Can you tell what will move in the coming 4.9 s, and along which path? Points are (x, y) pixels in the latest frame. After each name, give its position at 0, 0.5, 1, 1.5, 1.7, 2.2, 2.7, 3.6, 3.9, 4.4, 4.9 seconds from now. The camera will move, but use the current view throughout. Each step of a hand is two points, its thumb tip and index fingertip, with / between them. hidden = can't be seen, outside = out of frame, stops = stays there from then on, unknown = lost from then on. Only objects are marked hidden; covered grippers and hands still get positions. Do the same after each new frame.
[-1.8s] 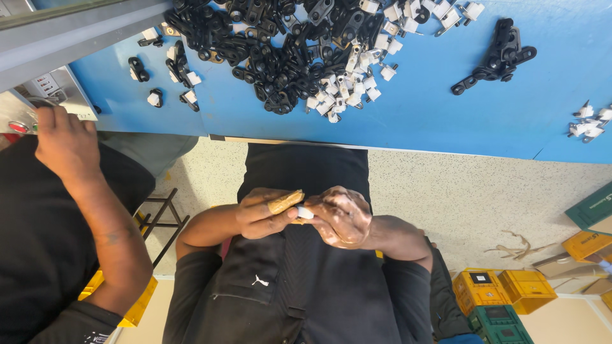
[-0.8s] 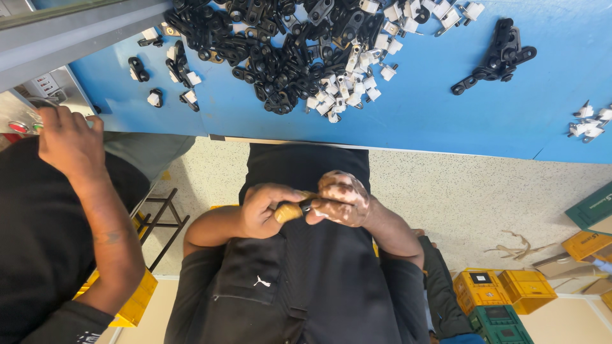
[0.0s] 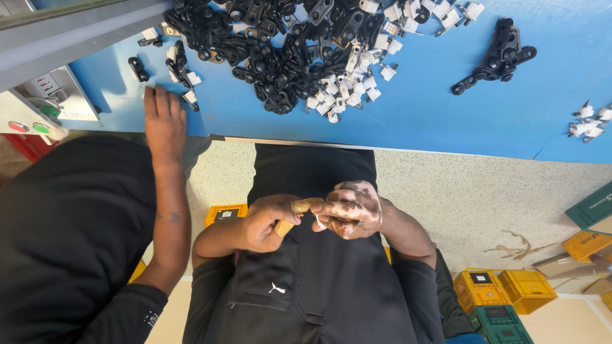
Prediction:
white plastic block with metal tab: (319, 223) (292, 223) (255, 182) (183, 93) stops
black oblong link: (309, 209) (277, 210) (242, 176) (167, 89) stops
white plastic block with metal tab: (334, 117) (334, 117) (334, 117) (332, 117) (345, 143) (304, 196) (311, 212) (307, 213) (311, 219) (316, 216) (307, 226)
black oblong link: hidden hidden hidden (244, 76) (239, 92) (293, 197) (303, 205) (298, 206) (301, 211) (306, 204) (299, 221)
left hand: (303, 222)/(296, 211) (270, 219)/(264, 199) (239, 176)/(230, 160) (245, 96)/(245, 82) (241, 98)/(232, 86) (283, 192)/(295, 184) (303, 210)/(300, 204) (291, 215)/(278, 203) (290, 222)/(281, 201) (299, 209)/(295, 204) (291, 229)/(286, 211)
right hand: (311, 222)/(332, 217) (274, 227)/(289, 213) (252, 181)/(250, 161) (326, 117)/(333, 112) (343, 144)/(347, 137) (307, 201)/(314, 200) (308, 210)/(317, 203) (304, 215)/(314, 207) (298, 224)/(309, 216) (314, 214)/(316, 203) (301, 221)/(313, 217)

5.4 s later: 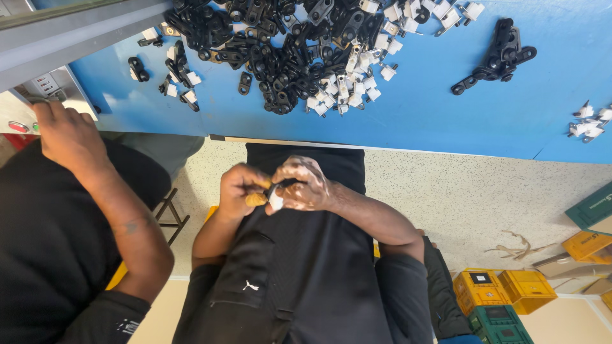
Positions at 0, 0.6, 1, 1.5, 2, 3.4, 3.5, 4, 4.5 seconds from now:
white plastic block with metal tab: (276, 200) (160, 81) stops
black oblong link: (271, 192) (157, 78) stops
black oblong link: (245, 83) (245, 83) (249, 111) (289, 155) (306, 180) (304, 201) (304, 202) (310, 202) (310, 202)
white plastic block with metal tab: (373, 94) (370, 94) (368, 143) (334, 185) (314, 179) (311, 203) (310, 204) (316, 209) (315, 213)
left hand: (262, 199)/(260, 181) (230, 99)/(221, 89) (244, 114)/(240, 98) (279, 156)/(288, 141) (298, 185)/(306, 170) (304, 206)/(306, 192) (301, 213)/(304, 195) (310, 210)/(309, 208) (307, 216)/(308, 187)
right hand: (267, 211)/(280, 190) (369, 104)/(377, 87) (358, 154)/(364, 141) (334, 194)/(338, 192) (313, 187)/(319, 177) (312, 201)/(321, 198) (309, 205)/(322, 201) (317, 208)/(326, 203) (314, 203)/(316, 193)

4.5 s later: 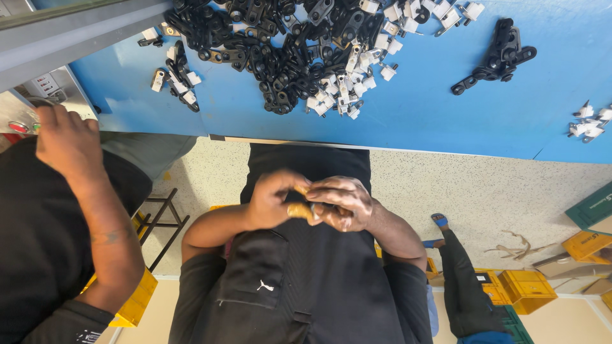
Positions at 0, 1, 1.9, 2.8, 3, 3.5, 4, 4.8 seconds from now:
black oblong link: (310, 203) (306, 196) (287, 224) (286, 209) (257, 141) (147, 73) stops
white plastic block with metal tab: (316, 213) (310, 202) (293, 234) (293, 218) (264, 150) (139, 71) stops
white plastic block with metal tab: (353, 112) (353, 112) (353, 112) (353, 112) (353, 112) (355, 114) (324, 163) (314, 177)
black oblong link: (219, 56) (219, 56) (219, 56) (219, 56) (219, 56) (218, 57) (284, 134) (297, 182)
left hand: (307, 217)/(308, 187) (296, 221)/(286, 206) (272, 240)/(268, 217) (281, 213)/(277, 195) (254, 151)/(247, 147) (217, 70)/(208, 56) (269, 131)/(276, 130) (286, 179)/(298, 166)
right hand: (314, 203)/(316, 193) (309, 218)/(313, 204) (286, 248)/(305, 230) (281, 237)/(296, 208) (291, 173)/(302, 152) (347, 115)/(357, 104) (317, 169)/(322, 158) (310, 178)/(317, 173)

